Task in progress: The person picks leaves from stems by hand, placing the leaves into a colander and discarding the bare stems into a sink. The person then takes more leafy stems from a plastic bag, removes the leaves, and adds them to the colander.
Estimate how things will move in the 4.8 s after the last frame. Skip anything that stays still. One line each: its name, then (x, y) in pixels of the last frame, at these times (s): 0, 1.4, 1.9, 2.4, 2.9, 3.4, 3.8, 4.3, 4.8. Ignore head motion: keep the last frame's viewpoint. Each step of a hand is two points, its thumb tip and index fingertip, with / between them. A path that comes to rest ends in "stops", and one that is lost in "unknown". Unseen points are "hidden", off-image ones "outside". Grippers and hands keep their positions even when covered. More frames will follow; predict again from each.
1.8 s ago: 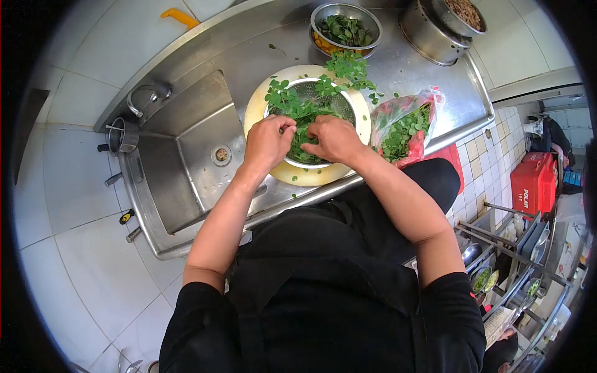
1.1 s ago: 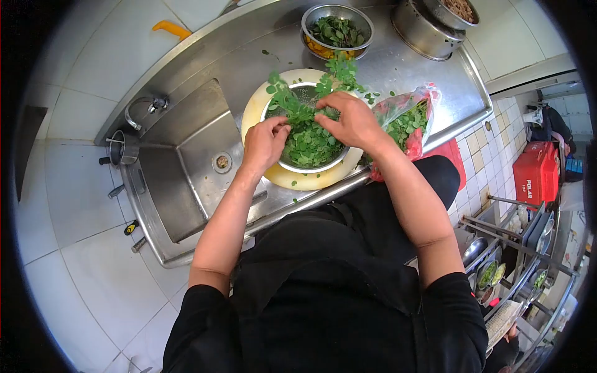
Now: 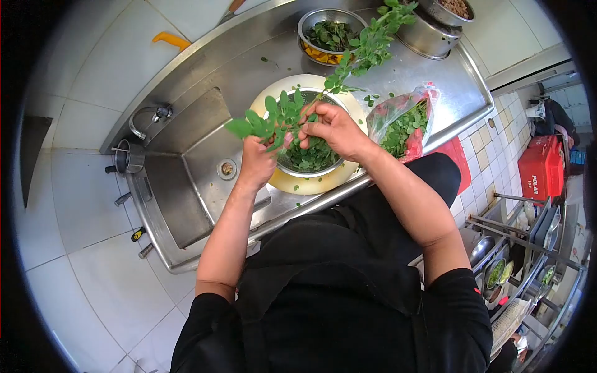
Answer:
long leafy green stem: (332, 85) (292, 91) (319, 92) stops
small leafy sprig: hidden (333, 124) (328, 128) (313, 134) (313, 134) (306, 127) (306, 127) (308, 121) (315, 125)
left hand: (292, 135)/(289, 126) (257, 143)/(256, 135) (284, 134)/(277, 123) (298, 143)/(296, 121) (303, 138)/(304, 128) (296, 133)/(296, 127) (293, 134)/(294, 127) (284, 135)/(289, 123) (314, 139)/(311, 128)
right hand: (303, 129)/(300, 122) (322, 125)/(323, 124) (320, 127)/(317, 124) (317, 104)/(305, 124) (320, 109)/(304, 122) (313, 134)/(309, 124) (319, 128)/(317, 120) (325, 122)/(324, 112) (319, 133)/(319, 122)

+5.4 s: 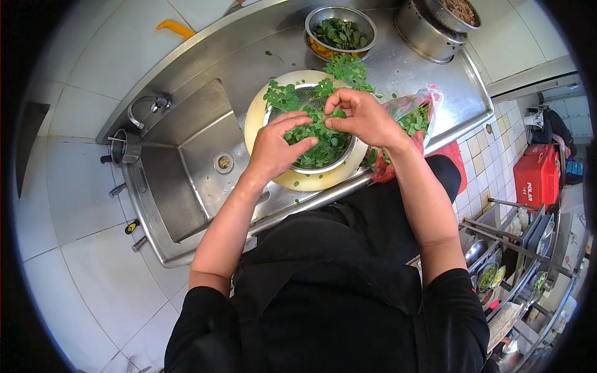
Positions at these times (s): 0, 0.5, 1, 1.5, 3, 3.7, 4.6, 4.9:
long leafy green stem: (325, 88) (325, 88) (325, 88) (325, 88) (319, 93) (328, 100) (318, 92) (329, 93)
small leafy sprig: (319, 121) (311, 122) (295, 122) hidden hidden hidden hidden hidden
left hand: (312, 135)/(310, 122) (288, 125)/(290, 126) (279, 141)/(284, 146) (251, 199)/(252, 201) (286, 135)/(281, 135) (292, 142)/(290, 135) (276, 133)/(277, 129) (280, 125)/(279, 125)
right hand: (329, 125)/(330, 114) (329, 130)/(326, 122) (326, 127)/(323, 118) (319, 138)/(317, 131) (308, 109)/(307, 97) (308, 113)/(308, 104) (419, 50)/(414, 53) (379, 66)/(388, 45)

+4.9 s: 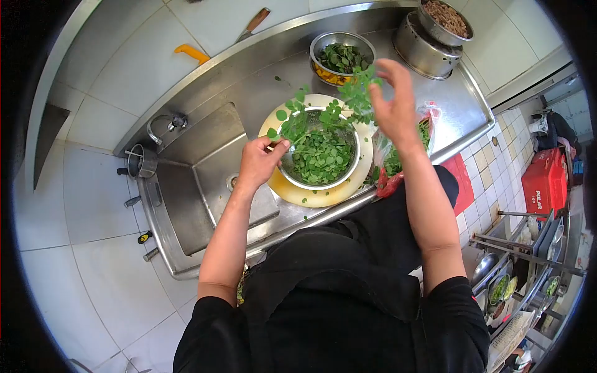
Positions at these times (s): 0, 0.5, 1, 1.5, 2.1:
long leafy green stem: (331, 115) (335, 141) (360, 152) (362, 170) (354, 164)
left hand: (288, 145)/(287, 145) (299, 163)/(296, 155) (300, 171)/(299, 166) (303, 172)/(302, 169) (293, 177)/(293, 173)
right hand: (372, 87)/(379, 66) (308, 165)/(304, 146) (310, 164)/(307, 155) (317, 164)/(315, 156) (328, 154)/(327, 152)

